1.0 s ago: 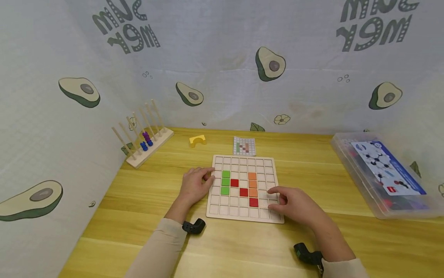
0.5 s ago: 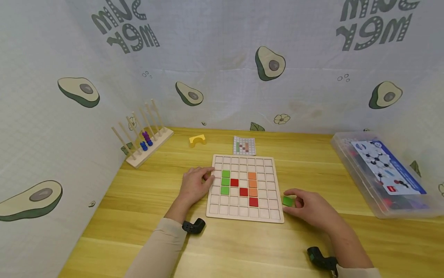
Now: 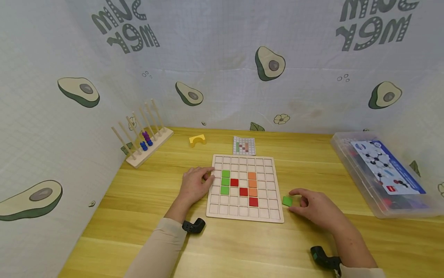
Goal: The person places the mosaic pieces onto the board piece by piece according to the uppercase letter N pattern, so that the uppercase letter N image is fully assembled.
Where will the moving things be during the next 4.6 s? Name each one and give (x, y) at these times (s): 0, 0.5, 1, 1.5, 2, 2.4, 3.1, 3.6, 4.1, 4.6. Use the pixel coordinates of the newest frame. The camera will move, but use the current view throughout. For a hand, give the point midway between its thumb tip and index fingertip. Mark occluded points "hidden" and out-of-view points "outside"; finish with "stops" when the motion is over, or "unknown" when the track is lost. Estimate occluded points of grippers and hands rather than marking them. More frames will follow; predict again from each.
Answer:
green square mosaic tile: (287, 201) (287, 201) (288, 200) (285, 197) (271, 199) (260, 201) (239, 201) (228, 200) (225, 199) (224, 200)
right hand: (298, 203) (298, 204) (299, 204) (295, 201) (280, 203) (270, 204) (249, 204) (237, 204) (235, 202) (234, 202)

